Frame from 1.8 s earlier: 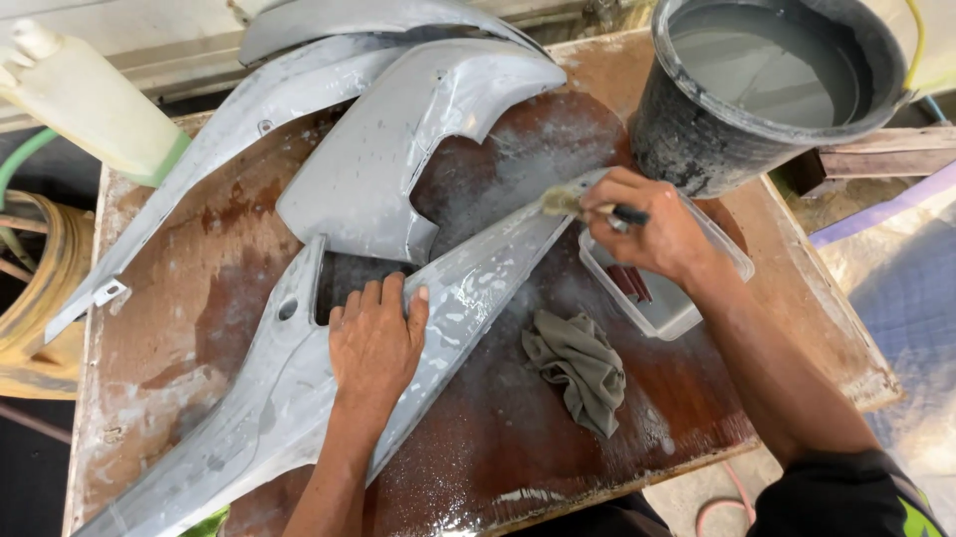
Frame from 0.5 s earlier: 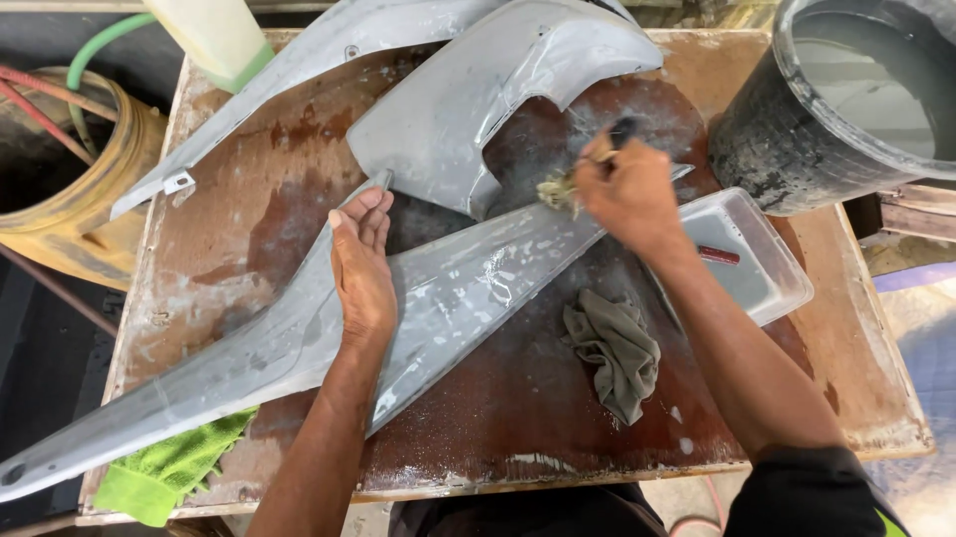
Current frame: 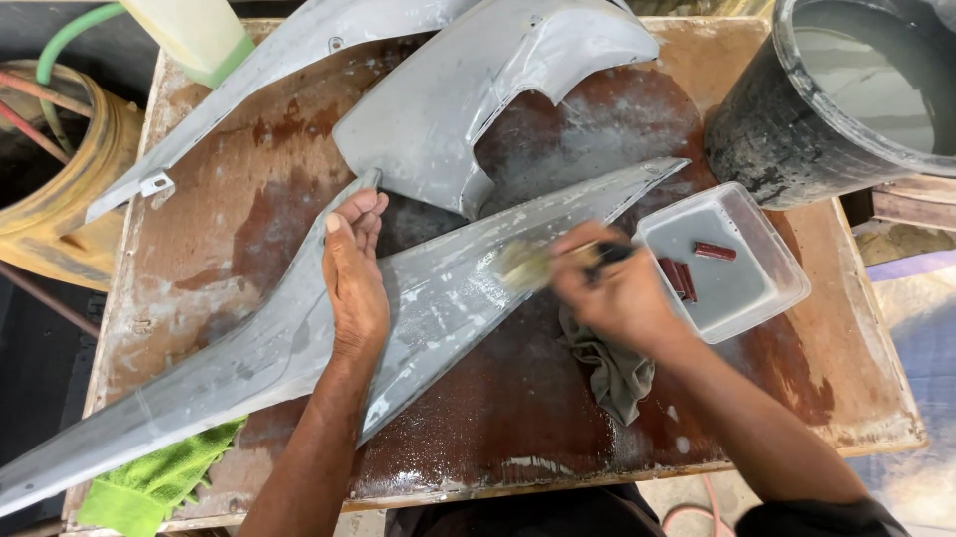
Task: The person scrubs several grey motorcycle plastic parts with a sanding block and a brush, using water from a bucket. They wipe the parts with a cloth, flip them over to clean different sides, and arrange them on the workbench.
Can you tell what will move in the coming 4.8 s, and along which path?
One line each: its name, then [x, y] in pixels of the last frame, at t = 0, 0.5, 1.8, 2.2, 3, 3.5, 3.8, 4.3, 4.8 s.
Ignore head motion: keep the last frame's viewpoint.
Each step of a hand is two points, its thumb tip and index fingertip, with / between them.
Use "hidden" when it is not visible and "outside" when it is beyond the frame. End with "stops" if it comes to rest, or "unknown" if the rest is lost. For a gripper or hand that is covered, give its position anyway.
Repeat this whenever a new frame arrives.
long forked grey motorcycle fairing: [341, 331] [346, 331] [359, 294] [361, 300] [378, 299] stops
wooden paintbrush with black tip: [565, 261] [518, 340] [804, 263] [792, 262] [806, 245] stops
small dark red sanding block: [686, 280] [686, 280] [686, 280] [686, 280] [703, 258] [704, 247] [705, 255] [694, 251] [688, 249]
left hand: [328, 219]/[373, 193] [351, 216]/[390, 198] [610, 216]/[601, 183] [621, 220]/[637, 172] [608, 246]/[617, 195] [700, 261]/[735, 225] [696, 271]/[720, 255] [685, 270]/[695, 264] [706, 224]/[695, 222]
right hand: [567, 254]/[567, 253] [507, 345]/[501, 340] [741, 264]/[754, 272] [746, 259]/[752, 243] [711, 279]/[699, 233] [701, 250]/[712, 227] [709, 270]/[709, 245] [704, 276]/[695, 254] [705, 261]/[697, 246]

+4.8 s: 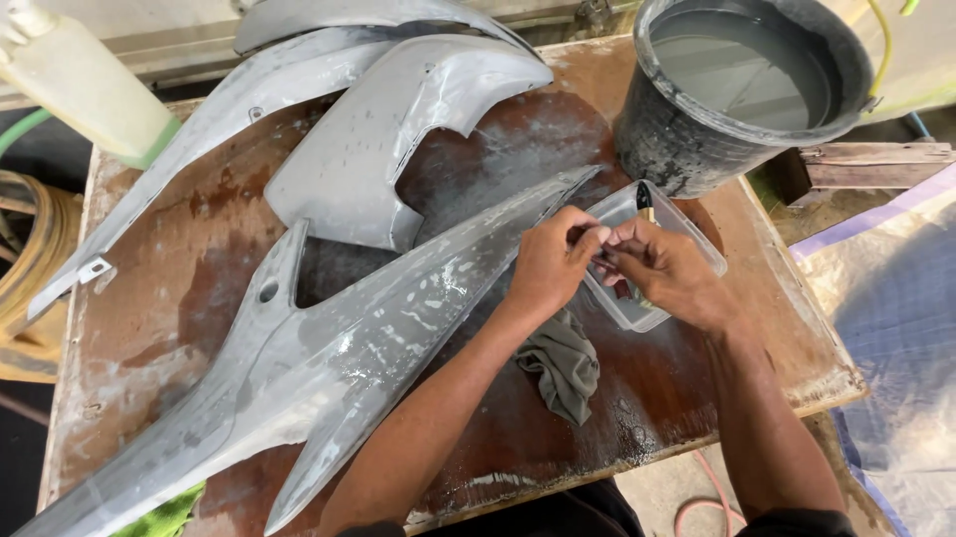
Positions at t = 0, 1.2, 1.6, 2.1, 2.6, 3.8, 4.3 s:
long forked grey motorcycle fairing: [317, 349] [317, 349] [317, 349] [317, 349] [317, 353] [312, 370] [282, 406]
small dark red sanding block: [603, 254] [603, 247] [621, 249] [711, 253] [526, 277] [528, 201] hidden
left hand: [604, 230]/[598, 229] [596, 229]/[605, 229] [616, 240]/[623, 229] [609, 308]/[605, 294] [435, 277]/[453, 253] [356, 287]/[346, 308] [343, 321]/[325, 341]
right hand: [611, 264]/[601, 251] [606, 294]/[611, 225] [607, 278]/[618, 247] [701, 264]/[706, 254] [534, 322]/[529, 268] [508, 223]/[516, 198] [475, 277]/[488, 228]

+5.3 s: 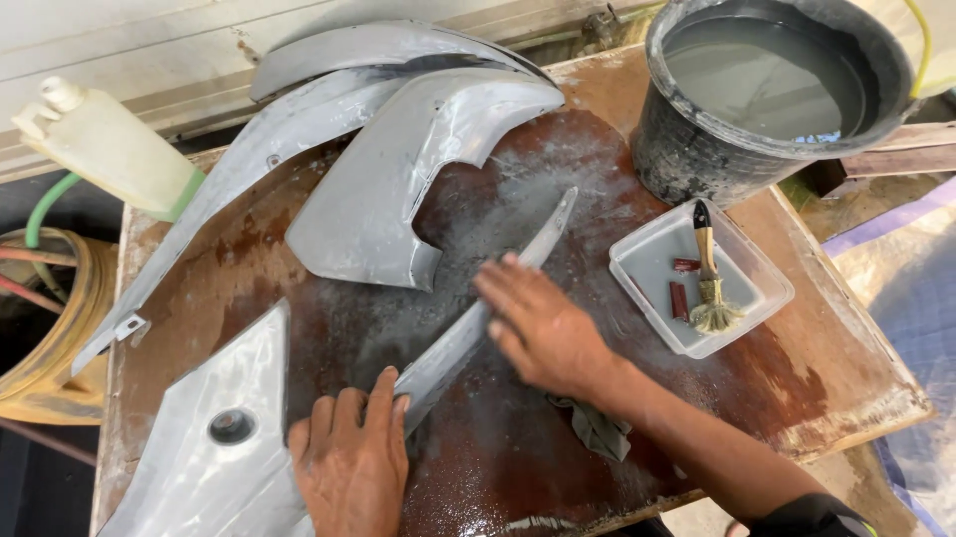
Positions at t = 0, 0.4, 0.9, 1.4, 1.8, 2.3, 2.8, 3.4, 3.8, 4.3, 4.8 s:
long forked grey motorcycle fairing: [306, 477] [310, 477] [313, 464] [293, 436] [302, 429] [316, 426] [316, 432] [304, 443] [308, 449] [308, 443] [317, 438]
small dark red sanding block: hidden hidden [568, 195] [527, 243] [508, 262] [482, 310] [448, 361] [438, 374] [431, 382] [423, 393] [438, 367]
left hand: [401, 404]/[389, 378] [401, 404]/[391, 379] [391, 396]/[380, 371] [361, 367]/[353, 344] [367, 357]/[369, 348] [371, 349]/[377, 362] [367, 338]/[366, 361] [363, 344]/[363, 370] [363, 343]/[362, 376] [365, 343]/[365, 369] [361, 341]/[367, 366]
right hand: [499, 318]/[491, 270] [540, 288]/[526, 236] [579, 225]/[572, 184] [541, 282]/[529, 227] [493, 302]/[500, 255] [476, 353]/[475, 299] [453, 405]/[430, 356] [404, 479]/[362, 452] [394, 504]/[354, 486] [434, 425]/[404, 395] [448, 394]/[418, 364]

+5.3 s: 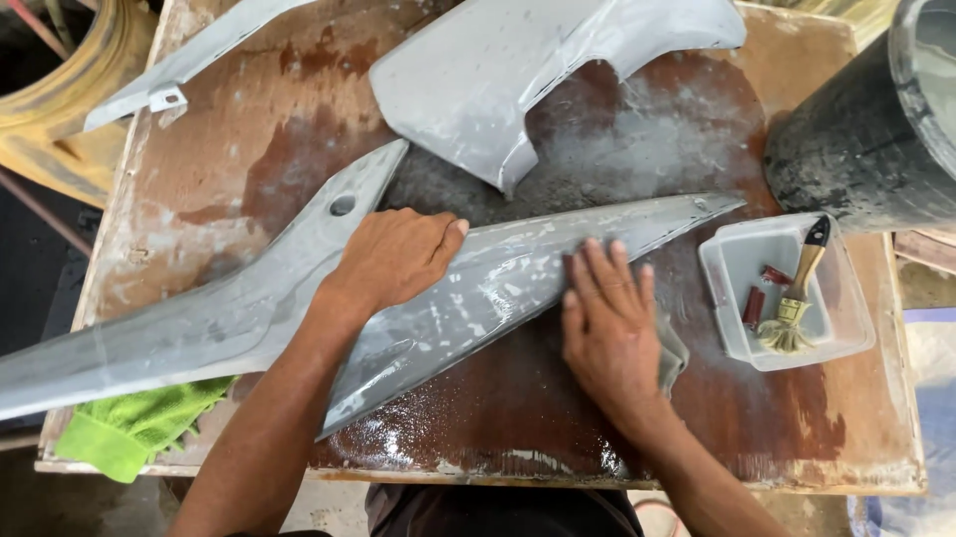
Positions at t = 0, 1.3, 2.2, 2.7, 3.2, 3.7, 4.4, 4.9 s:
long forked grey motorcycle fairing: [366, 291] [379, 279] [388, 275] [393, 271] [392, 268] [375, 276] [356, 282] [346, 280]
small dark red sanding block: [572, 267] [636, 252] [680, 235] [647, 234] [614, 233] [581, 232] [606, 208] [598, 185]
left hand: [455, 222]/[429, 257] [474, 211]/[438, 249] [472, 211]/[452, 218] [470, 212]/[435, 244] [469, 210]/[437, 242] [465, 219]/[437, 250] [448, 213]/[425, 249] [445, 204]/[438, 201]
right hand: [567, 297]/[564, 255] [612, 285]/[625, 243] [662, 260]/[676, 226] [649, 272]/[667, 238] [603, 290]/[616, 247] [588, 259]/[589, 223] [595, 227]/[595, 198] [590, 208]/[587, 180]

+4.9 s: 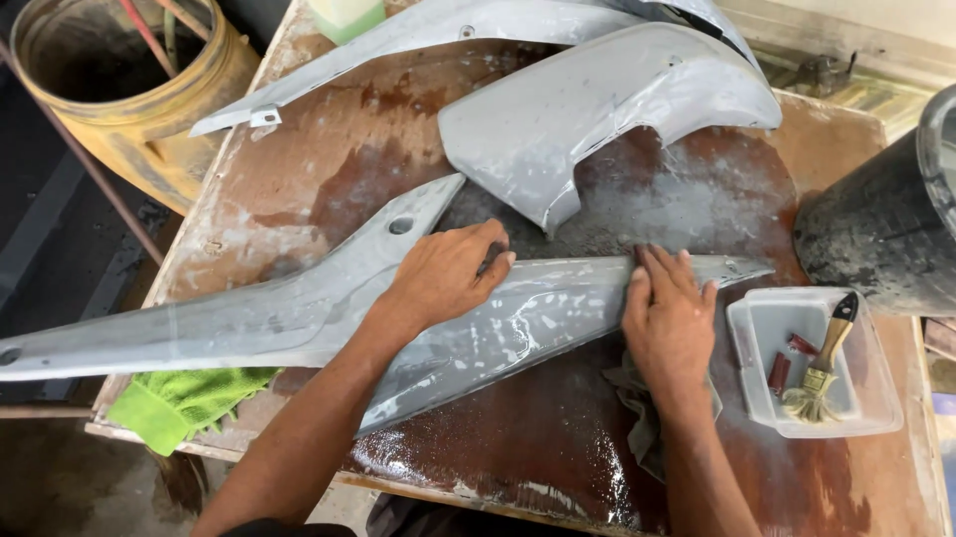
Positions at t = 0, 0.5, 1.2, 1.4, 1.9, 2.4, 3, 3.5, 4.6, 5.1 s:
small dark red sanding block: [642, 257] [619, 257] [434, 276] [526, 260] [447, 261] [487, 260] [591, 268] [565, 269] [487, 285] [585, 293]
left hand: [504, 255]/[496, 251] [413, 215]/[407, 187] [399, 244]/[388, 215] [397, 243]/[384, 213] [396, 243]/[386, 214] [394, 242]/[385, 215] [393, 244]/[386, 216] [393, 245]/[384, 217] [397, 250]/[391, 222] [403, 253]/[396, 224]
right hand: [633, 276]/[631, 250] [619, 274]/[617, 248] [441, 300]/[438, 267] [520, 279]/[522, 257] [446, 284]/[443, 252] [480, 287]/[478, 254] [589, 290]/[585, 255] [565, 293]/[557, 262] [498, 312]/[494, 278] [589, 320]/[588, 282]

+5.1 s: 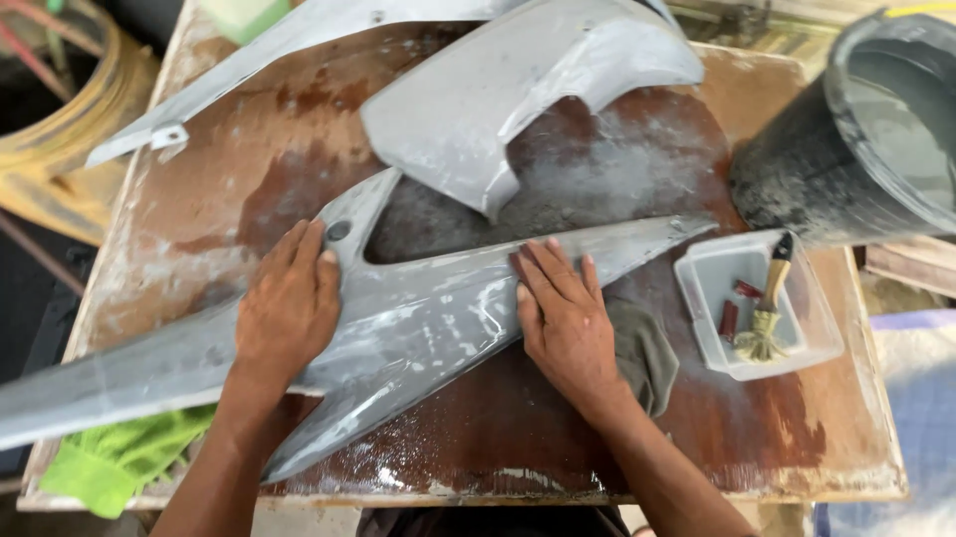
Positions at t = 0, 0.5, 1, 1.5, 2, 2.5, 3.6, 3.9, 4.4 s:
long forked grey motorcycle fairing: [358, 313] [354, 312] [358, 306] [346, 301] [331, 312] [330, 319] [344, 313] stops
small dark red sanding block: [521, 263] [582, 245] [618, 239] [543, 245] [522, 242] [464, 260] [457, 258] [545, 241] [620, 234]
left hand: [326, 255]/[317, 226] [328, 260]/[319, 228] [327, 253]/[317, 224] [322, 249]/[316, 218] [308, 251]/[297, 220] [303, 250]/[292, 221] [310, 253]/[299, 226] [314, 256]/[303, 228] [313, 260]/[304, 234]
right hand: [531, 289]/[522, 252] [590, 267]/[589, 240] [625, 252]/[627, 227] [542, 272]/[541, 235] [517, 265]/[514, 235] [467, 287]/[452, 252] [466, 280]/[454, 250] [545, 262]/[539, 237] [615, 249]/[612, 227]

